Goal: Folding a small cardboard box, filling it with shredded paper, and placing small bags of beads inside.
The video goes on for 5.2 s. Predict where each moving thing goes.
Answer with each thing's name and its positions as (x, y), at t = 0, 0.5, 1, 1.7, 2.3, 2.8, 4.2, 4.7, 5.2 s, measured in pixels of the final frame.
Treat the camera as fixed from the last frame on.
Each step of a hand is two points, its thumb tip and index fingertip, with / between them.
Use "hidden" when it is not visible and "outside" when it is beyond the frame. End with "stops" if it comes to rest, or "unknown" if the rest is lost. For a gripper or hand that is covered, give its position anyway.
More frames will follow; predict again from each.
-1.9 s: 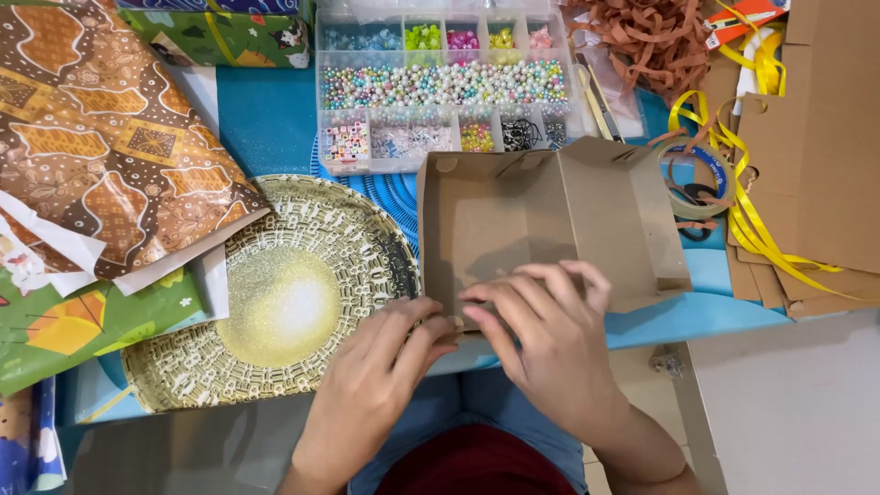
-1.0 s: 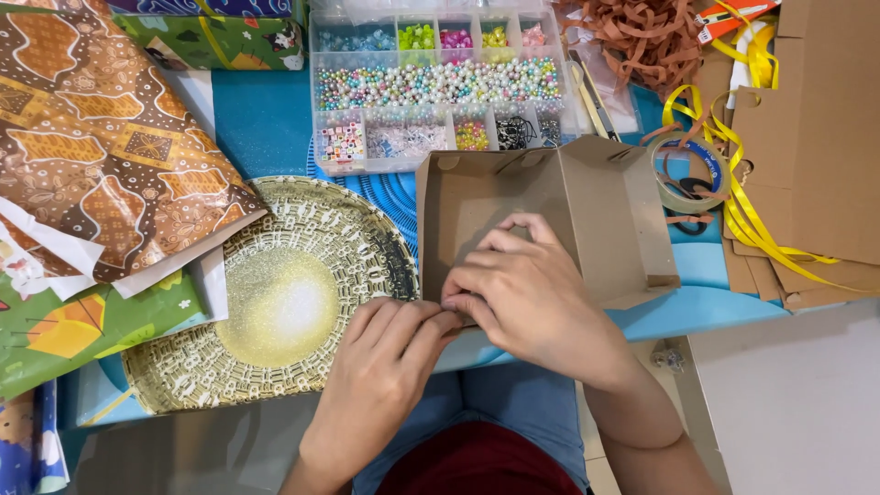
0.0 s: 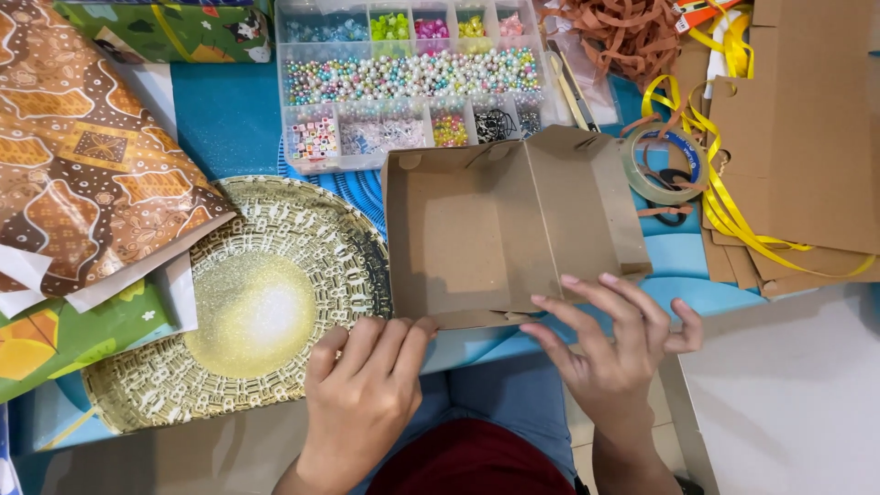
small brown cardboard box with hinged lid: (516, 228) (525, 220) (520, 219) (515, 221) (508, 222) (506, 223) (501, 221) (498, 217) (485, 216)
left hand: (412, 324)/(424, 332) (504, 323)/(506, 303) (508, 328)/(538, 303) (500, 313)/(496, 326) (504, 313)/(490, 317) (507, 317)/(495, 321) (506, 308)/(502, 330) (517, 314)/(504, 331) (506, 308)/(498, 326)
right hand: (519, 321)/(541, 305) (554, 308)/(525, 305) (538, 310)/(551, 321) (523, 312)/(531, 319) (519, 322)/(516, 333) (521, 320)/(518, 329) (522, 318)/(535, 318) (529, 316)/(536, 322) (530, 318)/(539, 326)

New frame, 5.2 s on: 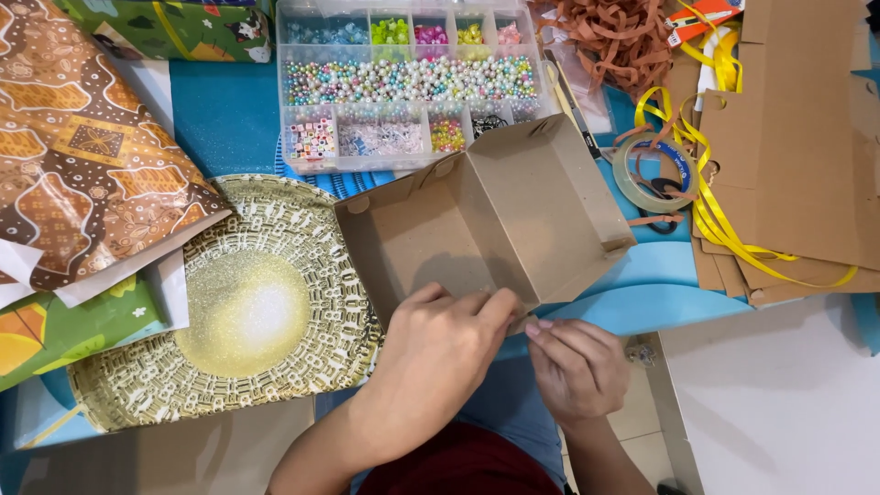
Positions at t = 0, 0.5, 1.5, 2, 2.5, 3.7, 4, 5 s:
small brown cardboard box with hinged lid: (484, 220) (488, 225) (482, 246) (461, 229) (441, 244) (419, 254) stops
left hand: (504, 311)/(496, 329) (516, 335)/(510, 327) (460, 346)/(469, 339) (571, 350)/(559, 317) (557, 303)/(578, 286) (550, 289)/(544, 295) (555, 285)/(538, 296) (527, 298)/(544, 298)
right hand: (527, 323)/(535, 330) (529, 333)/(537, 331) (493, 345)/(490, 330) (579, 321)/(643, 271) (604, 308)/(594, 298) (557, 304)/(567, 296) (559, 301)/(565, 302) (557, 315)/(575, 317)

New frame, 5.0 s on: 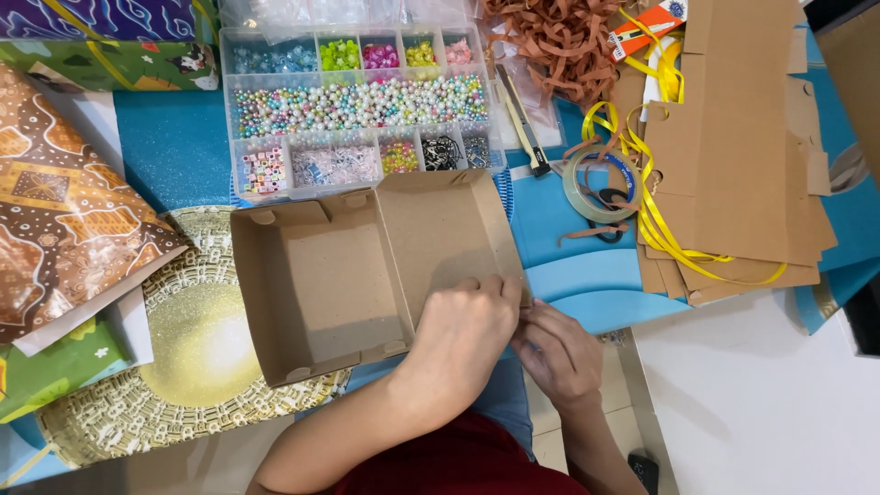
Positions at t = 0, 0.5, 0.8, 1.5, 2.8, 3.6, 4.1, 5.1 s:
small brown cardboard box with hinged lid: (380, 272) (384, 274) (385, 272) (384, 274) (385, 279) (410, 277) (414, 280) (401, 267)
left hand: (482, 309)/(497, 309) (489, 307)/(499, 310) (490, 313)/(507, 317) (496, 311)/(508, 325) (489, 322)/(497, 332) (282, 303)/(260, 259) (340, 328)/(321, 264) (265, 301)/(239, 283)
right hand: (508, 325)/(524, 327) (506, 332)/(514, 333) (520, 331)/(521, 342) (531, 320)/(539, 337) (533, 308)/(527, 312) (539, 235)/(565, 199) (482, 283)/(491, 230) outside

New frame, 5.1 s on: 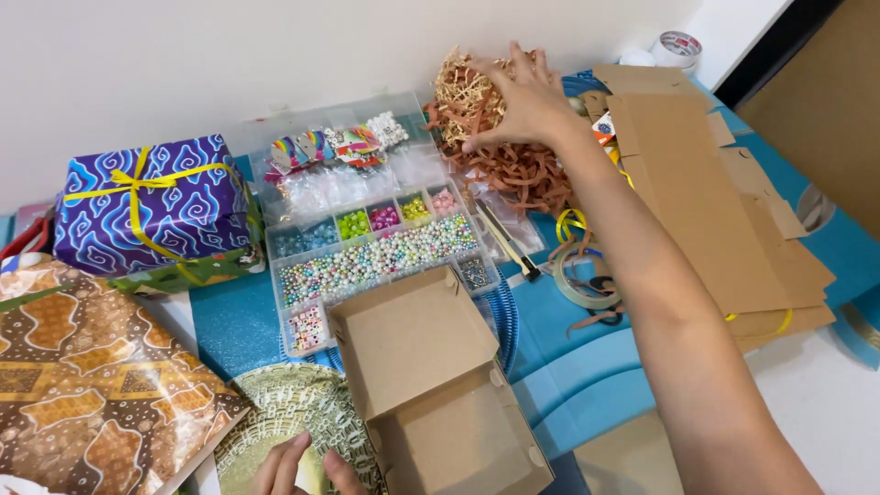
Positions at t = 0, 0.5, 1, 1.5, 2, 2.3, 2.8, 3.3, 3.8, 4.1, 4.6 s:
small brown cardboard box with hinged lid: (433, 385) (433, 385) (433, 385) (433, 385) (433, 385) (433, 385) (433, 385) (424, 403) stops
bunch of rust and tan shredded paper: (484, 107) (526, 49) (553, 88) (577, 122) (566, 144) (665, 80) (665, 93) (495, 361) (457, 445) (471, 450) (472, 444)
left hand: (323, 445)/(300, 432) (328, 437)/(305, 427) (328, 432)/(305, 423) (341, 428)/(318, 415) (343, 426)/(323, 412) (337, 427)/(314, 413) (365, 454)/(329, 428) (434, 459)/(417, 431) (432, 477)/(436, 434) (452, 475)/(443, 434) (451, 480)/(436, 441)
right hand: (466, 154)/(470, 64) (565, 29)/(556, 19) unknown

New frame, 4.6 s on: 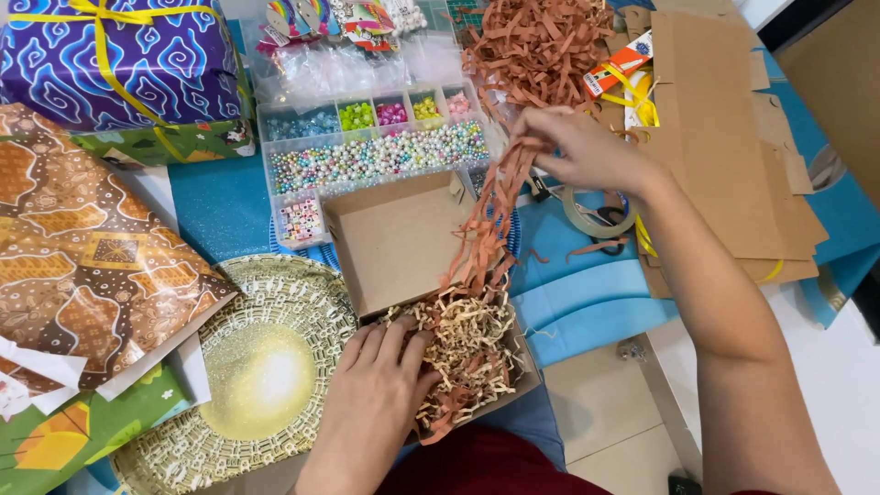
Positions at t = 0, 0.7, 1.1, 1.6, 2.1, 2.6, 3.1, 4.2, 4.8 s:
bunch of rust and tan shredded paper: (461, 344) (447, 347) (457, 338) (456, 337) (447, 342) (451, 353) (444, 350) (438, 353) (434, 342)
left hand: (437, 374)/(426, 338) (466, 398)/(396, 303) (475, 396)/(446, 314) (461, 393)/(438, 340) (410, 371)/(404, 319) (378, 365)/(384, 337) (386, 351)/(386, 332) (423, 392)/(436, 364) (381, 388)/(417, 348)
right hand: (532, 157)/(513, 152) (450, 364)/(427, 336) (517, 207)/(485, 192) (605, 42)/(608, 44) (486, 401)/(438, 382) (519, 274)/(507, 257) (454, 311)/(406, 231) (461, 382)/(456, 373) (512, 388)/(463, 355)

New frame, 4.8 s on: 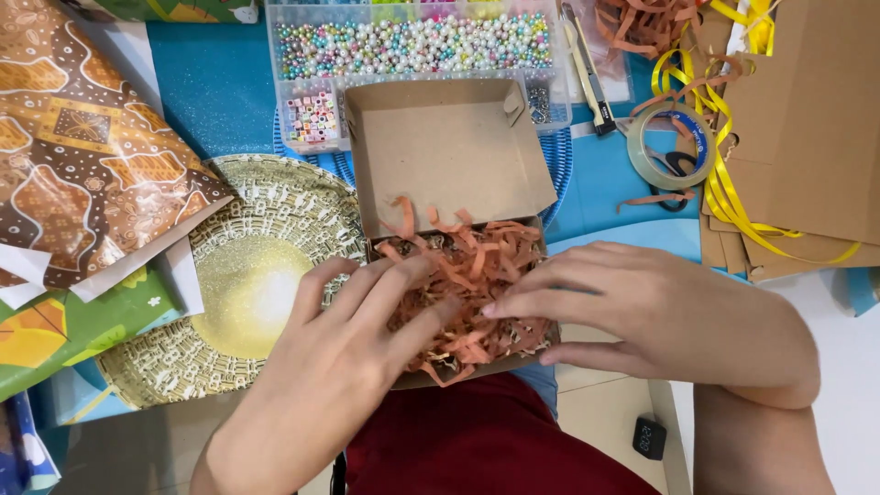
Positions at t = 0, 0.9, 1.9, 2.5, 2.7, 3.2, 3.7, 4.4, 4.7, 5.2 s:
small brown cardboard box with hinged lid: (454, 228) (454, 228) (457, 230) (460, 229) (458, 241) (451, 238) (451, 238) (451, 238) (447, 270) (461, 266)
bunch of rust and tan shredded paper: (465, 293) (463, 296) (464, 286) (454, 295) (460, 288) (459, 279) (482, 287) (466, 311) (475, 321) (459, 337)
left hand: (397, 336)/(443, 298) (514, 425)/(444, 351) (448, 404)/(406, 331) (513, 473)/(449, 368) (519, 470)/(447, 392) (392, 366)/(406, 350) (417, 304)/(436, 289) (520, 415)/(443, 334) (515, 453)/(440, 353) (472, 424)/(428, 364)
right hand: (548, 357)/(497, 313) (481, 250)/(469, 233) (469, 359)/(435, 347) (436, 250)/(435, 250) (453, 203)/(456, 206) (480, 369)/(460, 357) (454, 412)/(467, 385) (471, 238)/(462, 238) (527, 180)/(510, 192) (466, 331)/(454, 281)

